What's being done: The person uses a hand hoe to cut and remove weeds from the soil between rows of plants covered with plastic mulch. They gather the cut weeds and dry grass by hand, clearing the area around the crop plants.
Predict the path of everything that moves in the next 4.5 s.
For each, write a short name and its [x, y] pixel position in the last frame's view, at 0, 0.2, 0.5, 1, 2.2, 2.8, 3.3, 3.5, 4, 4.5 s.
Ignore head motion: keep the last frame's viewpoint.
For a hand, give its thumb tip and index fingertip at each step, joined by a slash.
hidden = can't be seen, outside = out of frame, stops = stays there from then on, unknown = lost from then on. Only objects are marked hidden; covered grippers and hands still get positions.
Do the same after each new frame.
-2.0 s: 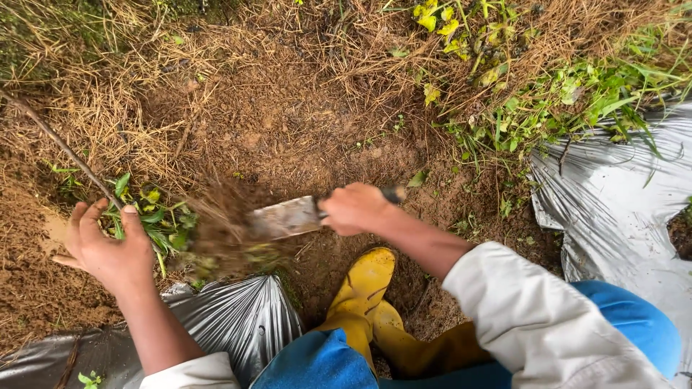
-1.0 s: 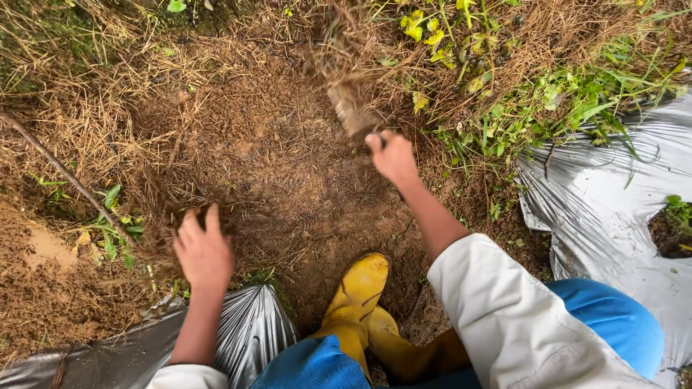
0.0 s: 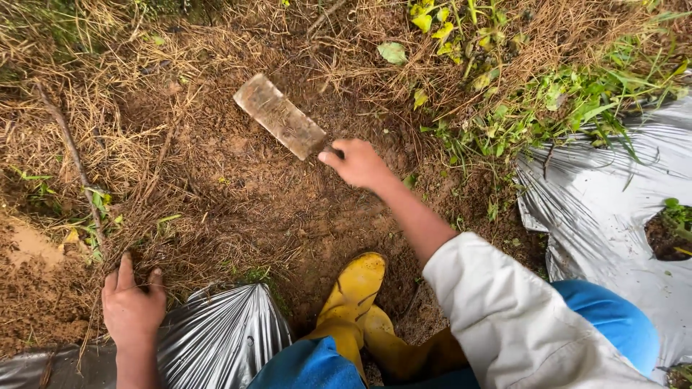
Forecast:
flat-bladed hand hoe with black handle: [303, 136] [394, 80] [343, 108] [373, 141] [486, 205] [496, 197] [448, 272] [453, 242] [462, 264] [468, 227]
left hand: [159, 271]/[123, 255] [162, 275]/[124, 256] [161, 277]/[124, 253] [221, 208]/[176, 177] [439, 184]/[440, 157] [501, 205]/[516, 188] [474, 231]/[491, 220] [456, 244]/[476, 225] [436, 241]/[446, 218] [441, 213]/[454, 194]
right hand: [322, 158]/[336, 170] [398, 91]/[386, 95] [355, 127]/[369, 143] [386, 160]/[394, 170] [481, 226]/[479, 228] [492, 215]/[486, 218] [436, 295]/[433, 296] [448, 271]/[448, 268] [474, 282]/[471, 290] [476, 250]/[473, 256]

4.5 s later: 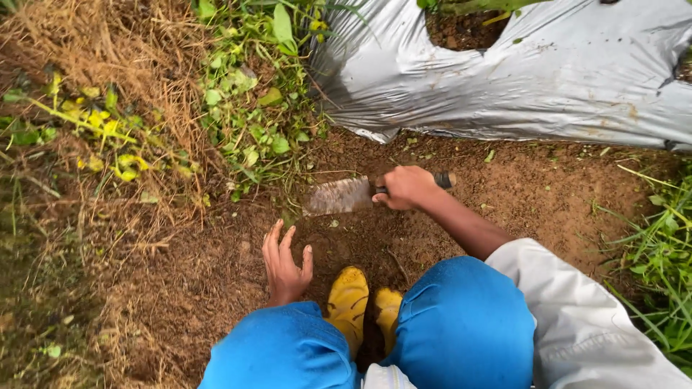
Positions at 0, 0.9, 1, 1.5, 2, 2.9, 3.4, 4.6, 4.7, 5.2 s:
flat-bladed hand hoe with black handle: [360, 192] [457, 230] [454, 222] [466, 235] [478, 319] [492, 342] [494, 341] outside outside [474, 364]
left hand: [306, 244]/[293, 227] [342, 161]/[356, 135] [376, 161]/[398, 142] [418, 158]/[444, 113] [427, 172]/[445, 112] [390, 148]/[429, 97] [455, 145]/[463, 130] [630, 121]/[646, 119] [620, 122]/[640, 118] [617, 117]/[630, 115]
right hand: [382, 202]/[394, 197] [452, 254]/[459, 267] [452, 241]/[457, 246] [460, 259]/[457, 265] [466, 328]/[460, 332] [475, 341]/[466, 353] [478, 338]/[468, 344] outside outside [461, 355]/[452, 359]

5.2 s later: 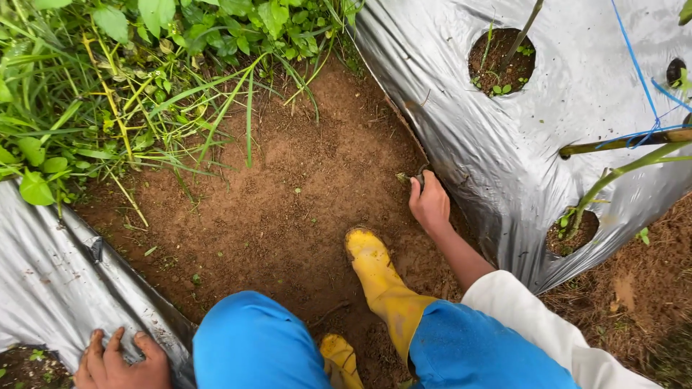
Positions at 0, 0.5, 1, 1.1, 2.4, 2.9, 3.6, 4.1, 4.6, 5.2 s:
flat-bladed hand hoe with black handle: [415, 151] [414, 149] [424, 155] [423, 153] [423, 159] [414, 161] [422, 177] [434, 192] [425, 175] [421, 184]
left hand: [130, 338]/[119, 331] [129, 328]/[116, 325] [225, 194]/[212, 169] [242, 195]/[229, 170] [260, 225]/[253, 200] [258, 222]/[250, 198] [254, 224]/[245, 201] [251, 228]/[243, 204] [252, 229]/[242, 205] [247, 229]/[238, 206]
right hand: [413, 180]/[423, 172] [415, 180]/[422, 185] [420, 189]/[429, 180] [419, 188]/[428, 180] [421, 191]/[430, 182] [414, 193]/[423, 184] [421, 201]/[416, 202] [435, 216]/[429, 223] [422, 199]/[426, 199] [423, 205]/[414, 213]

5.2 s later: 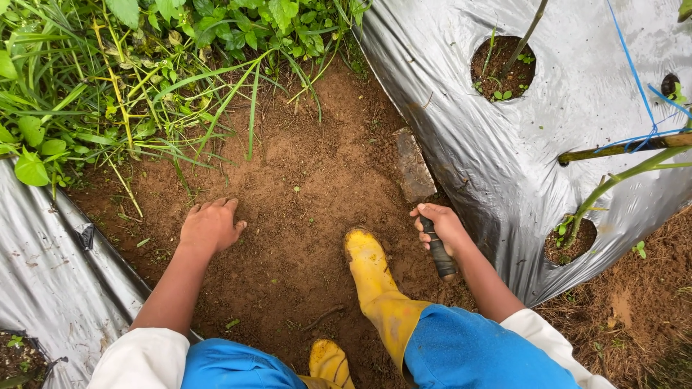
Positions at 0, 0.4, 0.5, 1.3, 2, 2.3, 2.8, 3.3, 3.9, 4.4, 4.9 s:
flat-bladed hand hoe with black handle: [418, 186] [421, 179] [420, 178] [425, 165] [403, 183] [406, 189] [399, 168] [377, 201] [425, 211] [401, 219] [396, 213]
left hand: [242, 225]/[234, 202] [240, 226]/[232, 204] [241, 226]/[232, 203] [238, 227]/[229, 204] [231, 227]/[222, 205] [232, 226]/[222, 206] [226, 226]/[217, 208] [229, 222]/[217, 204] [223, 213]/[210, 196] [229, 216]/[219, 199] [225, 227]/[214, 209]
right hand: [420, 206]/[410, 214] [419, 206]/[422, 204] [418, 211]/[427, 205] [419, 193]/[429, 186] [407, 210]/[409, 206] [406, 218]/[410, 215] [396, 200]/[400, 200] [391, 220]/[384, 229] [436, 232]/[435, 247] [420, 236]/[415, 252] [405, 234]/[407, 234]

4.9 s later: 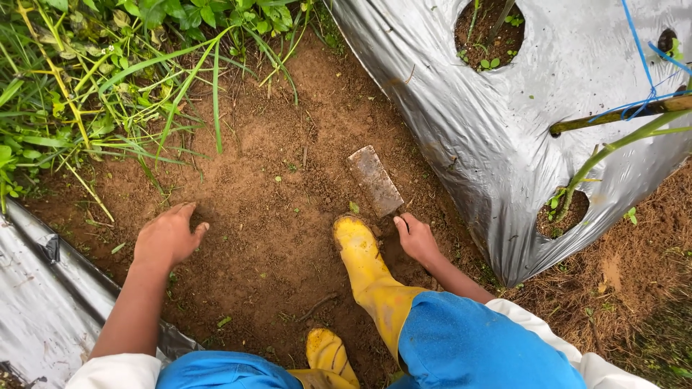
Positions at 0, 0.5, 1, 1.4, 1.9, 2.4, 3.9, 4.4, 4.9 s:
flat-bladed hand hoe with black handle: [385, 198] [367, 210] [362, 220] [391, 222] [408, 190] [372, 174] [354, 135] [343, 110] [325, 94]
left hand: [205, 227]/[192, 209] [204, 227]/[192, 206] [198, 227]/[189, 209] [202, 241]/[194, 216] [207, 241]/[196, 212] [206, 246]/[190, 215] [207, 242]/[192, 215] [212, 244]/[196, 216] [215, 256]/[195, 219]
right hand: [395, 219]/[398, 218] [381, 230]/[384, 222] [384, 239]/[383, 231] [412, 239]/[424, 240] [424, 214]/[425, 214] [394, 196]/[390, 197] [367, 160]/[364, 164] [353, 133]/[348, 139] [336, 117]/[331, 124]

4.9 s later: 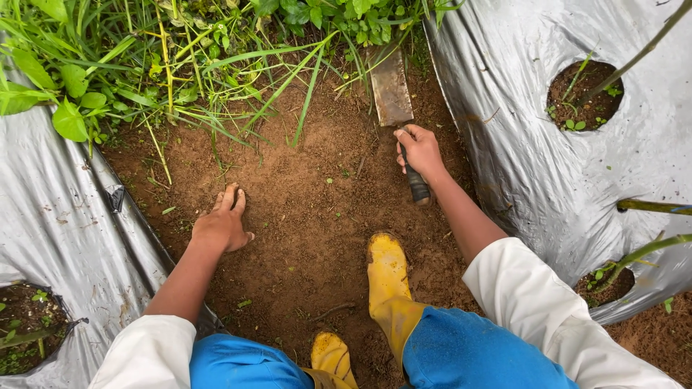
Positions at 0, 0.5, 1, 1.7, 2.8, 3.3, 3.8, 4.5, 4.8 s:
flat-bladed hand hoe with black handle: [395, 108] [384, 107] [357, 115] [359, 104] [353, 103] [351, 102] [355, 102] [370, 104] [372, 104]
left hand: [252, 237]/[240, 197] [252, 237]/[240, 195] [256, 226]/[244, 199] [187, 187]/[169, 161] [197, 143]/[177, 114] [225, 116]/[196, 95] [214, 103]/[191, 93] [196, 105]/[187, 81] [196, 99]/[189, 80]
right hand: [400, 133]/[391, 138] [389, 132]/[383, 137] [367, 144]/[362, 146] [372, 131]/[373, 127] [364, 133]/[369, 132] [364, 123]/[366, 123] [369, 124]/[373, 133] [380, 127]/[381, 137] [385, 124]/[386, 135]

